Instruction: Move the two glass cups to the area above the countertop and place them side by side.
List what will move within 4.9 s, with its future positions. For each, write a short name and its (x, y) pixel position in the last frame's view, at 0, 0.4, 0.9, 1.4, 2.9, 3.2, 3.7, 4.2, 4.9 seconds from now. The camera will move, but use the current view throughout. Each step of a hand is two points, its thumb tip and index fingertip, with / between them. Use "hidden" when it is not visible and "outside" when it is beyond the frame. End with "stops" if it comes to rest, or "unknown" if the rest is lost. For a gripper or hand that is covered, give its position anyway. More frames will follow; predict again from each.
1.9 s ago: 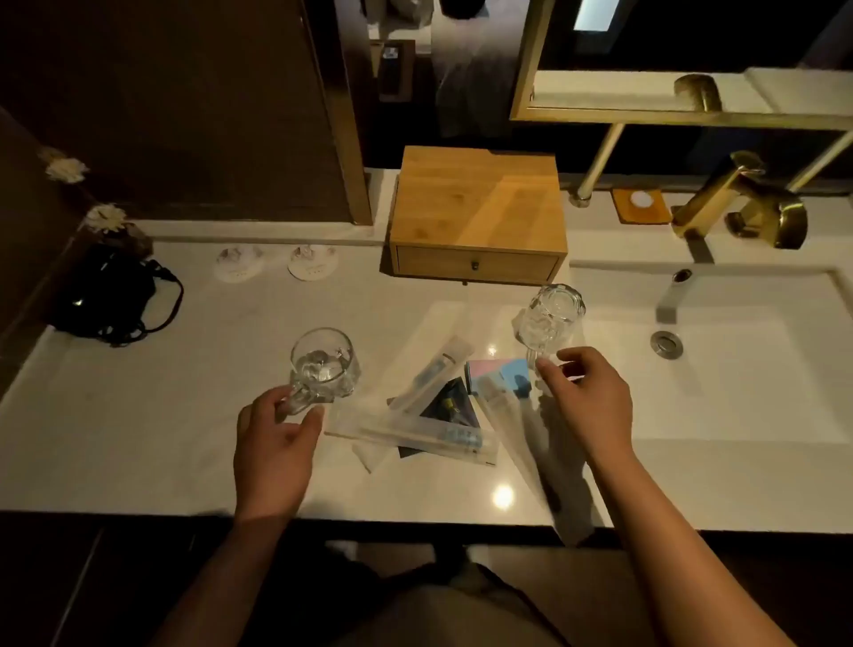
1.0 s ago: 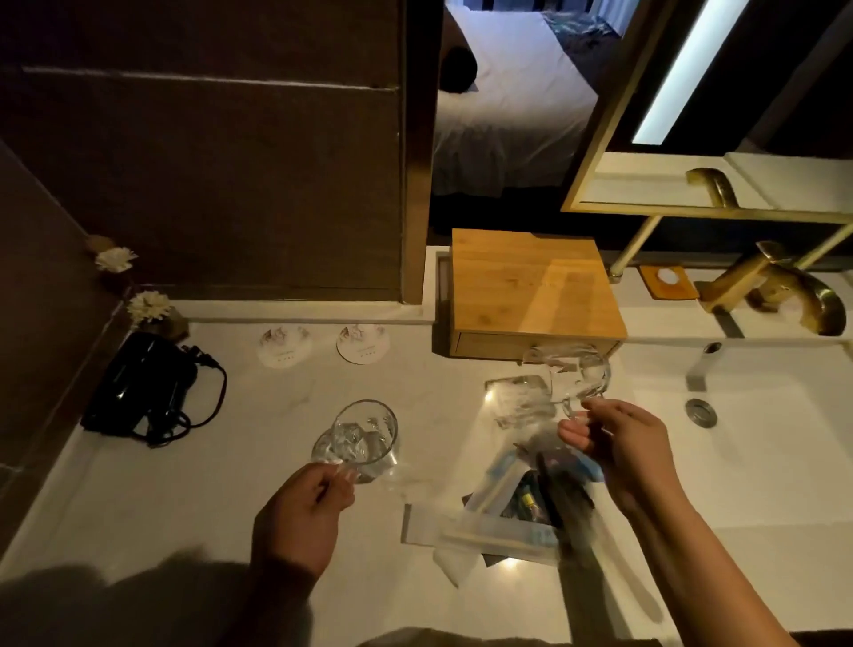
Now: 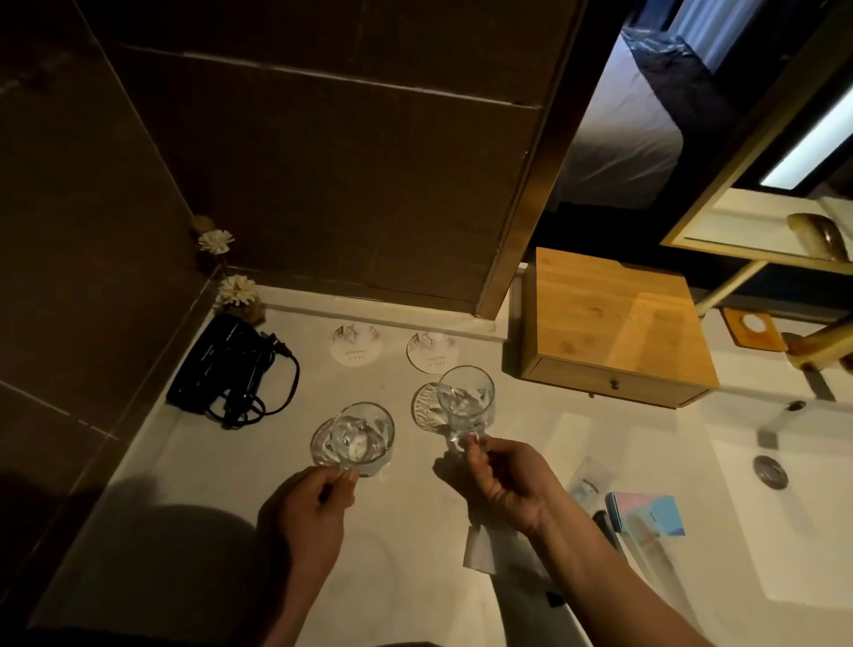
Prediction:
clear glass mug: (361, 439) (363, 441) (362, 442) (338, 376) (347, 324) stops
clear glass mug: (465, 402) (481, 408) (482, 407) (467, 372) (436, 332) stops
left hand: (351, 483)/(352, 483) (357, 481)/(354, 488) (353, 479)/(354, 494) (325, 412)/(334, 409) (337, 405)/(332, 386) (333, 384)/(321, 370) (334, 372)/(334, 369) (342, 364)/(335, 356) (343, 366)/(339, 361)
right hand: (471, 446)/(462, 442) (494, 449)/(478, 452) (484, 435)/(488, 445) (471, 395)/(473, 410) (435, 349)/(435, 363) (432, 352)/(435, 368) (425, 352)/(427, 367) stops

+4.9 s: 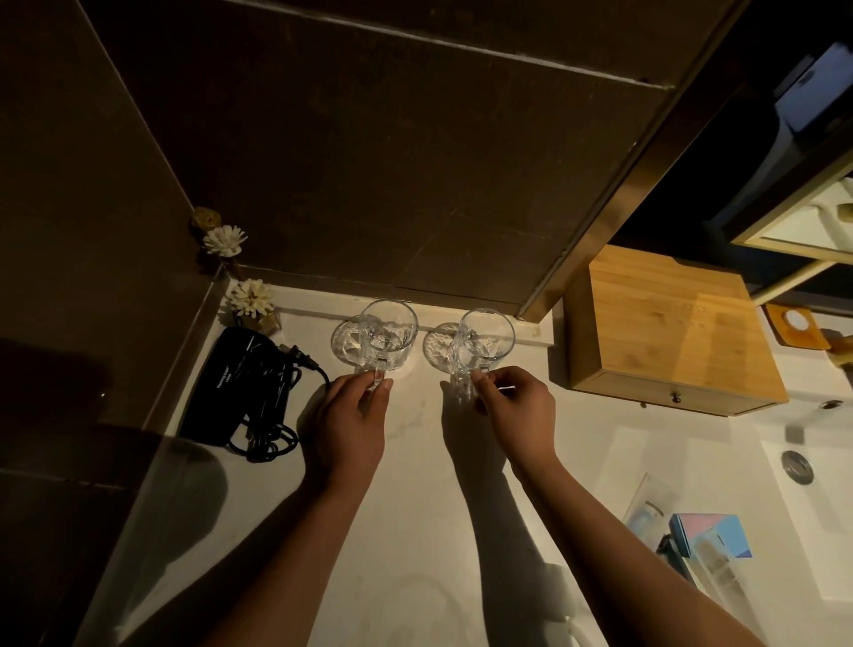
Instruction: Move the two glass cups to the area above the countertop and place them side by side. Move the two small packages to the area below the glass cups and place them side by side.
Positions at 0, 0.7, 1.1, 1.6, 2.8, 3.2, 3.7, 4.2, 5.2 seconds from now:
small blue and pink box: (710, 536) (710, 536) (710, 536) (710, 536) (762, 505) (668, 489) (519, 461) (411, 476) (376, 447)
black square sachet: (667, 571) (667, 571) (667, 571) (667, 571) (705, 523) (569, 518) (452, 487) (502, 494) (496, 534)
left hand: (384, 386)/(377, 379) (384, 428)/(378, 407) (582, 564)/(586, 535) (716, 642)/(687, 572) (683, 494)/(675, 506) (545, 506)/(508, 470) (435, 506)/(410, 459) (396, 468)/(399, 457) (391, 478)/(356, 438)
right hand: (479, 370)/(477, 382) (542, 435)/(536, 432) (724, 593)/(713, 582) (752, 590)/(729, 559) (764, 532)/(781, 488) (677, 521)/(678, 468) (516, 492)/(532, 450) (404, 526)/(425, 463) (485, 462)/(501, 466)

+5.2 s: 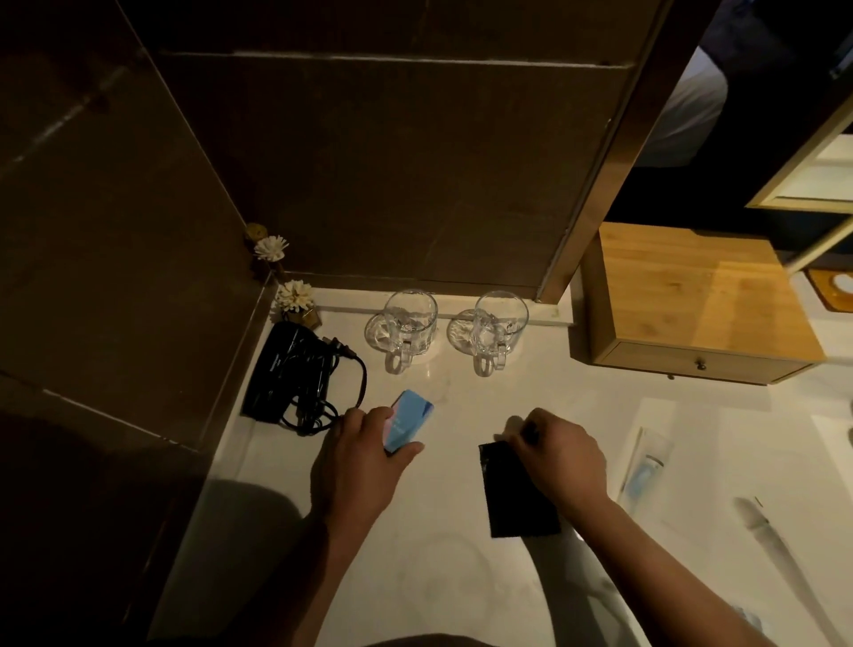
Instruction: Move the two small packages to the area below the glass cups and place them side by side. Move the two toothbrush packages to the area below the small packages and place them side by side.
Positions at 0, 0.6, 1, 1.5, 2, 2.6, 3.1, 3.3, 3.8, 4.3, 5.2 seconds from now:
small blue and pink box: (407, 420) (407, 423) (408, 422) (408, 417) (405, 401) stops
black square sachet: (517, 491) (506, 460) (481, 451) (494, 435) (483, 412) (480, 398) stops
left hand: (420, 446)/(388, 413) (415, 464)/(399, 421) (409, 468)/(394, 426) (409, 461)/(401, 423) (405, 449)/(404, 411) (407, 446)/(405, 409) (408, 443)/(405, 406) (409, 444)/(406, 405) (411, 441)/(404, 401) (409, 444)/(386, 400) (672, 584)/(652, 527)
right hand: (506, 430)/(523, 434) (549, 441)/(549, 449) (517, 464)/(519, 443) (491, 464)/(513, 431) (483, 449)/(495, 421) (480, 437)/(494, 408) (487, 438)/(495, 408) (488, 438)/(493, 408) (489, 440)/(492, 408) (498, 435)/(508, 411) (732, 627)/(739, 574)

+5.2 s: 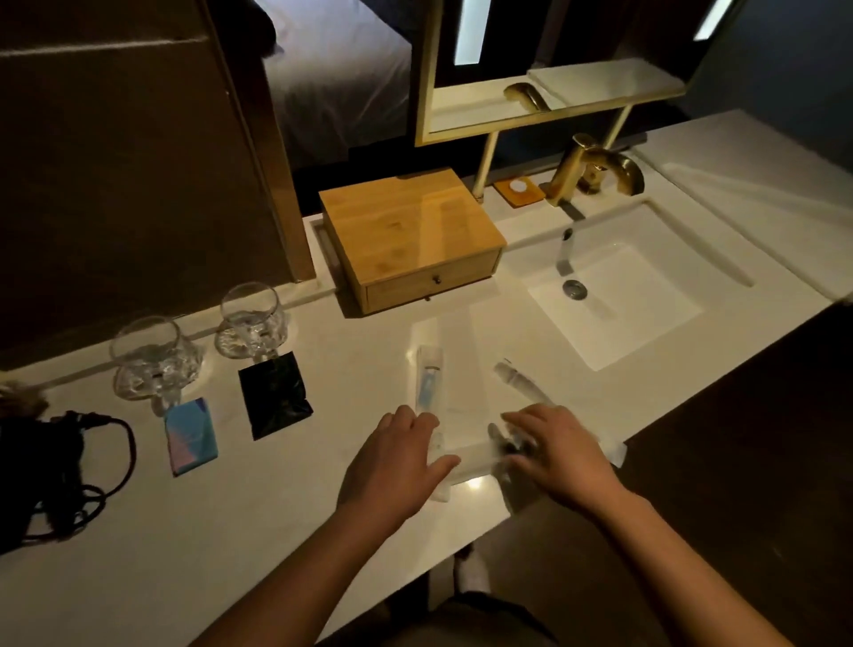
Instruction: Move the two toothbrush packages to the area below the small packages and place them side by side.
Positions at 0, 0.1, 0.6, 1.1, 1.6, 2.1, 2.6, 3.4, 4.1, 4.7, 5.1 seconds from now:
toothbrush in translucent wrapper: (429, 416) (428, 416) (395, 414) (249, 545) (204, 608) (209, 596) (207, 594) (197, 573) (205, 596) (217, 581) (213, 577)
toothbrush in translucent wrapper: (469, 462) (476, 459) (500, 472) (451, 478) (363, 521) (311, 541) (298, 543) (280, 551) (288, 545) stops
left hand: (456, 453)/(437, 420) (458, 439)/(429, 418) (405, 421)/(410, 405) (260, 567)/(269, 537) (182, 620)/(161, 587) (177, 604)/(158, 574) (211, 598)/(183, 555) (179, 596)/(157, 556) (203, 621)/(179, 588) (211, 591)/(188, 563) (195, 590)/(196, 589)
right hand: (503, 457)/(500, 418) (498, 477)/(487, 436) (522, 442)/(521, 432) (422, 448)/(418, 455) (360, 470)/(348, 453) (318, 497)/(321, 475) (303, 501)/(297, 487) (277, 503)/(284, 481) (317, 510)/(312, 501) (320, 517)/(315, 512) (320, 517)/(316, 512)

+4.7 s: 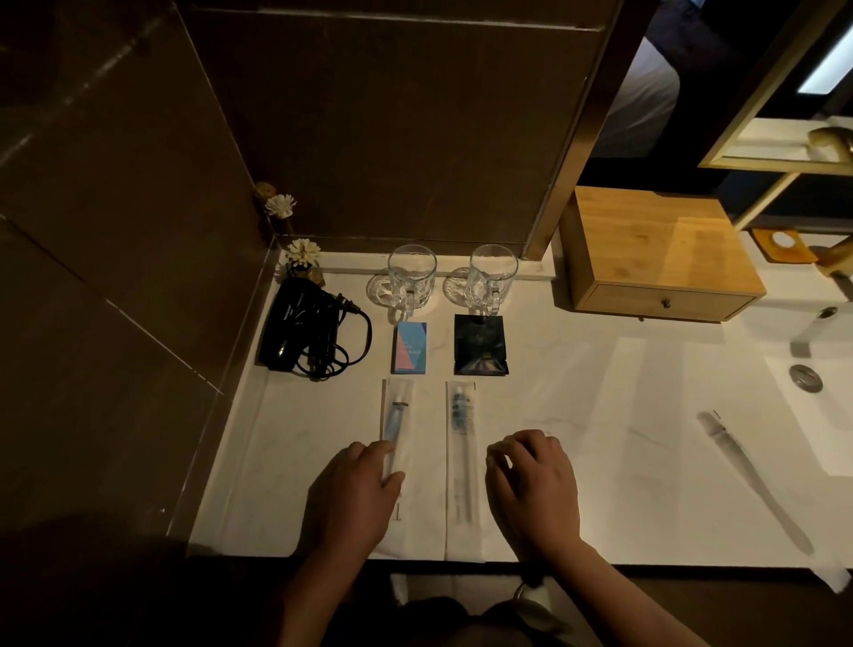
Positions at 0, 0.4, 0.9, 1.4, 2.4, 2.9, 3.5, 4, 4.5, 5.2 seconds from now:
left hand: (405, 470)/(391, 440) (397, 462)/(393, 462) (400, 461)/(383, 433) (408, 458)/(387, 420) (408, 456)/(390, 417) (407, 456)/(390, 417) (406, 457)/(391, 417) (409, 458)/(390, 417) (412, 461)/(389, 416) (400, 452)/(390, 433)
right hand: (496, 461)/(493, 455) (498, 461)/(494, 456) (499, 463)/(494, 457) (501, 463)/(495, 459) (464, 441)/(472, 430) (464, 435)/(473, 418) (455, 432)/(470, 418) (460, 430)/(473, 421) (459, 434)/(470, 422) (468, 436)/(476, 427)

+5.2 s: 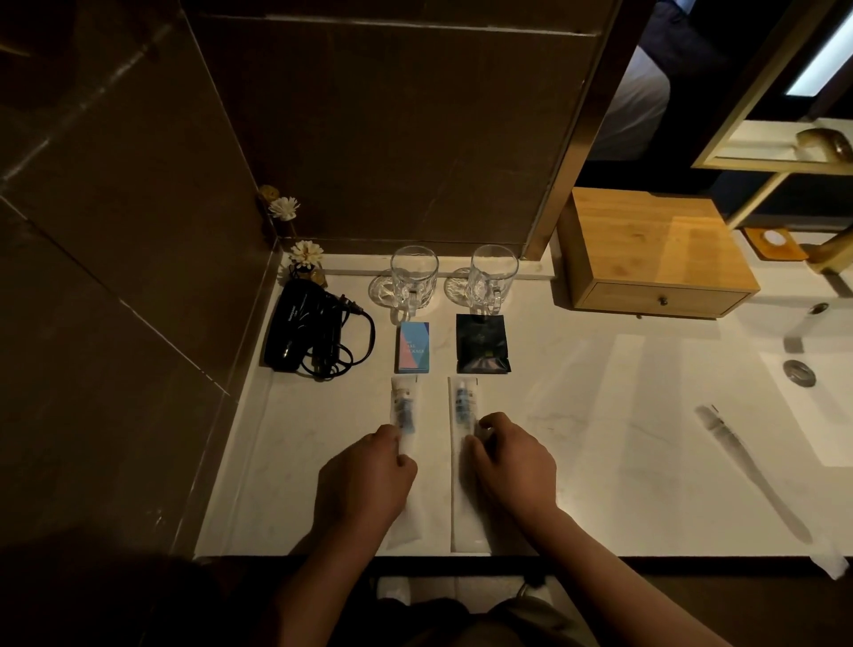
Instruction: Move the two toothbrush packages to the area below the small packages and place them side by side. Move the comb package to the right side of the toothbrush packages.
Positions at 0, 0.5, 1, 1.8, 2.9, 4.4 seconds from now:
toothbrush in translucent wrapper: (404, 458) (381, 458) (404, 464) stops
comb in translucent wrapper: (762, 482) (762, 482) (762, 482) (762, 482) (762, 482) (553, 472)
left hand: (406, 450)/(396, 431) (394, 436)/(368, 449) (410, 459)/(387, 429) (414, 457)/(404, 426) (392, 445)/(381, 423) (383, 432)/(374, 408)
right hand: (473, 433)/(480, 424) (473, 434)/(477, 430) (473, 433)/(476, 429) (474, 429)/(479, 424) (544, 423)/(548, 415) (533, 424)/(526, 406)

